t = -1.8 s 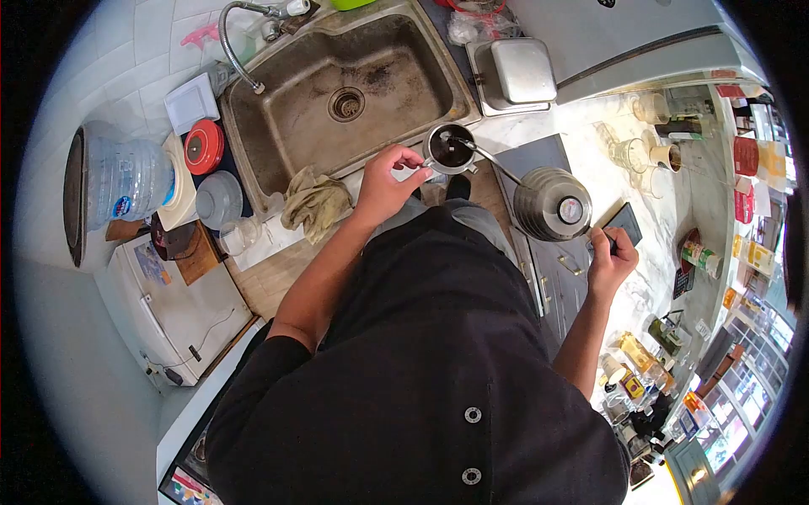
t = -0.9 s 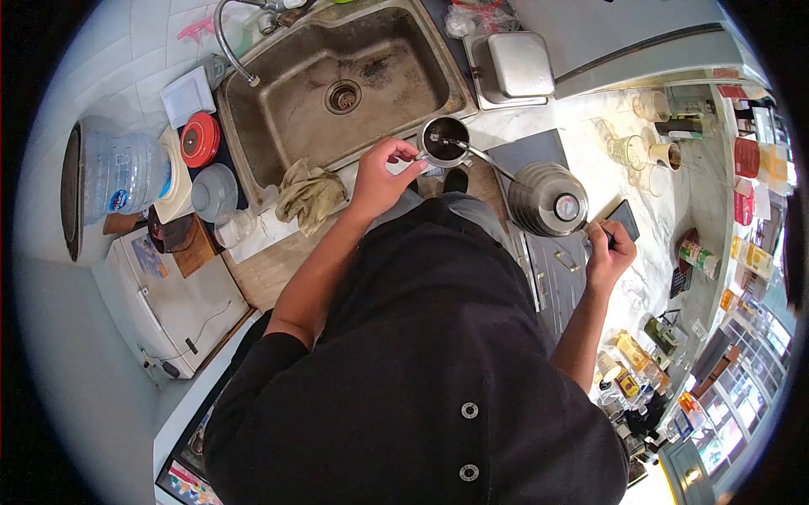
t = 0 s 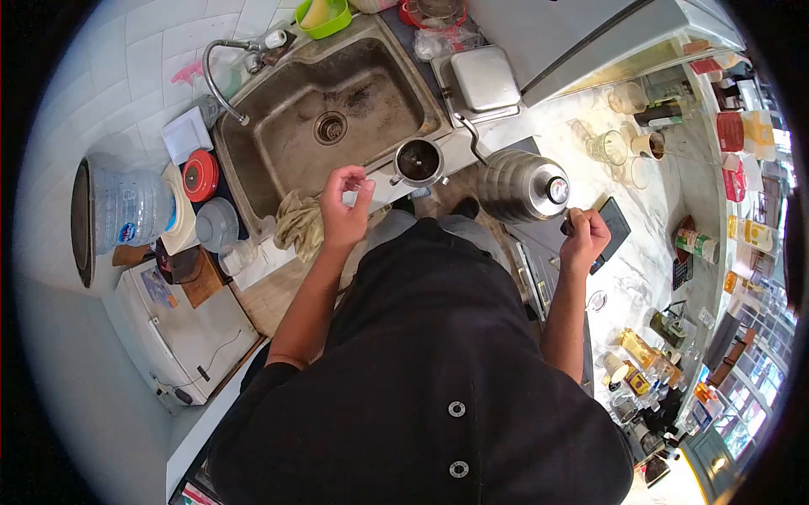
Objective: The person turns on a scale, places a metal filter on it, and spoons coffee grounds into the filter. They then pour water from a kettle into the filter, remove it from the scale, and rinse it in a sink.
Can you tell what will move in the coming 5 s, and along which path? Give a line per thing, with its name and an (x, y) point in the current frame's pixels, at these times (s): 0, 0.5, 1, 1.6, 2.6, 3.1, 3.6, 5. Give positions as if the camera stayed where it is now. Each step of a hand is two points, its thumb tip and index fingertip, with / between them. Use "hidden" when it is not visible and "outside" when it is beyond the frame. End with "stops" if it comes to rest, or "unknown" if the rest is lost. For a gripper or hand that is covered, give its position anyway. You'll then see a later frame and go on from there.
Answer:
steel gooseneck kettle: (522, 187) (562, 188) (579, 171) (573, 162) stops
metal coffee filter cup: (418, 162) (418, 162) (418, 162) (418, 162) (418, 162) (417, 162) (417, 164) (385, 151)
metal filter press insert: (418, 163) (418, 163) (418, 163) (418, 163) (418, 163) (417, 162) (417, 163) (384, 151)
left hand: (370, 181)/(362, 172) (471, 169)/(465, 161) (513, 175)/(508, 168) (502, 172)/(497, 167) (380, 177)/(377, 173) (394, 180)/(398, 190) (389, 176)/(392, 186) (355, 171)/(362, 180)
right hand: (574, 212)/(571, 225) (603, 208)/(599, 219) (617, 182)/(617, 203) (610, 166)/(611, 184) (541, 170)/(553, 161) (441, 181)/(439, 184) (445, 179)/(443, 189) (442, 185)/(443, 201)

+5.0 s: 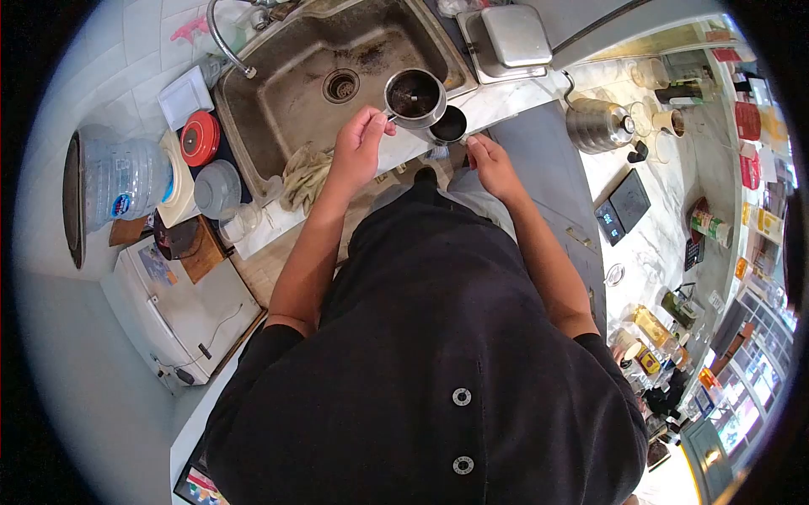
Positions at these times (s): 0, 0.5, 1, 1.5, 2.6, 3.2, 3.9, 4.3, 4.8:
steel gooseneck kettle: (599, 126) (599, 126) (599, 126) (599, 126) (597, 126) (586, 141) (549, 163) (550, 160) (547, 154)
metal coffee filter cup: (415, 97) (436, 113) (444, 117) stops
metal filter press insert: (413, 97) (436, 114) (444, 118) stops
left hand: (381, 117)/(387, 128) (404, 129)/(408, 141) (415, 130)/(417, 138) (407, 126)/(416, 130) (538, 148)/(536, 135) (428, 149)/(420, 139) (411, 131)/(403, 116) (411, 133)/(404, 121) (413, 138)/(405, 126)
right hand: (471, 140)/(470, 157) (466, 137)/(466, 153) (468, 136)/(465, 150) (480, 135)/(476, 136) (638, 134)/(632, 152) (639, 142)/(639, 168) (605, 162)/(604, 190) (606, 160)/(604, 190) (608, 154)/(605, 186)

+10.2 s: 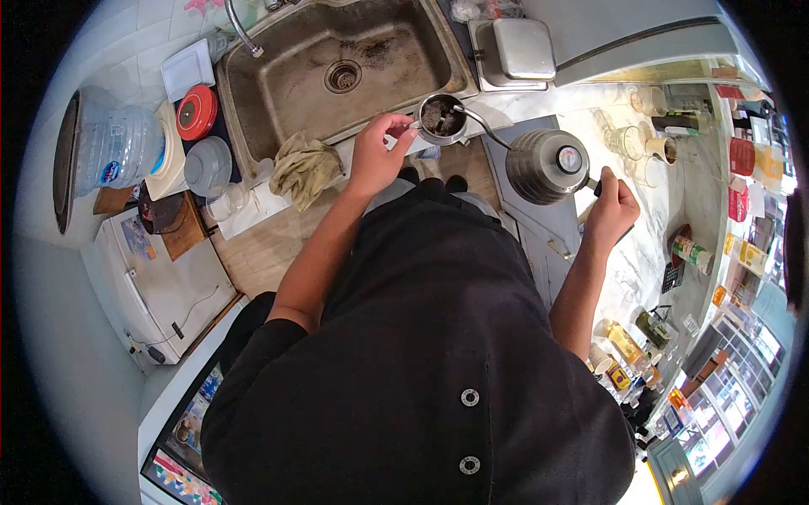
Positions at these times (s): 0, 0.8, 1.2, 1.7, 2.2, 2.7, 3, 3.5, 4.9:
steel gooseneck kettle: (547, 167) (549, 169) (542, 166) (544, 181) (545, 172) (542, 186) (549, 181) (540, 173) (545, 183)
right hand: (607, 169)/(598, 194) (611, 171)/(601, 197) (604, 167)/(594, 192) (606, 181)/(595, 204) (605, 173)/(596, 201) (602, 188)/(594, 214) (609, 185)/(600, 211) (601, 175)/(596, 205) (606, 189)/(597, 215)

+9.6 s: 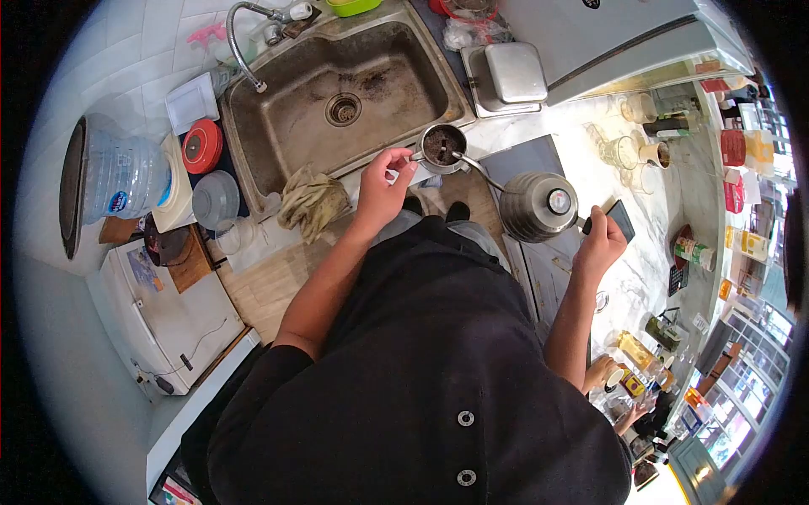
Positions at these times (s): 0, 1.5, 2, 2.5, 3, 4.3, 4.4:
steel gooseneck kettle: (538, 207) (548, 222) (589, 199) (598, 175) (596, 167) (592, 153) (592, 153)
left hand: (414, 166)/(411, 155) (445, 213)/(447, 199) (524, 208)/(526, 195) (527, 203)/(527, 191) (524, 205)/(524, 193) (413, 163)/(410, 152) (413, 163)/(410, 154)
right hand: (597, 208)/(591, 232) (602, 244)/(593, 253) (632, 225)/(621, 235) (636, 196)/(623, 207) (631, 187)/(620, 196) (443, 156)/(457, 154) (441, 154)/(455, 154)

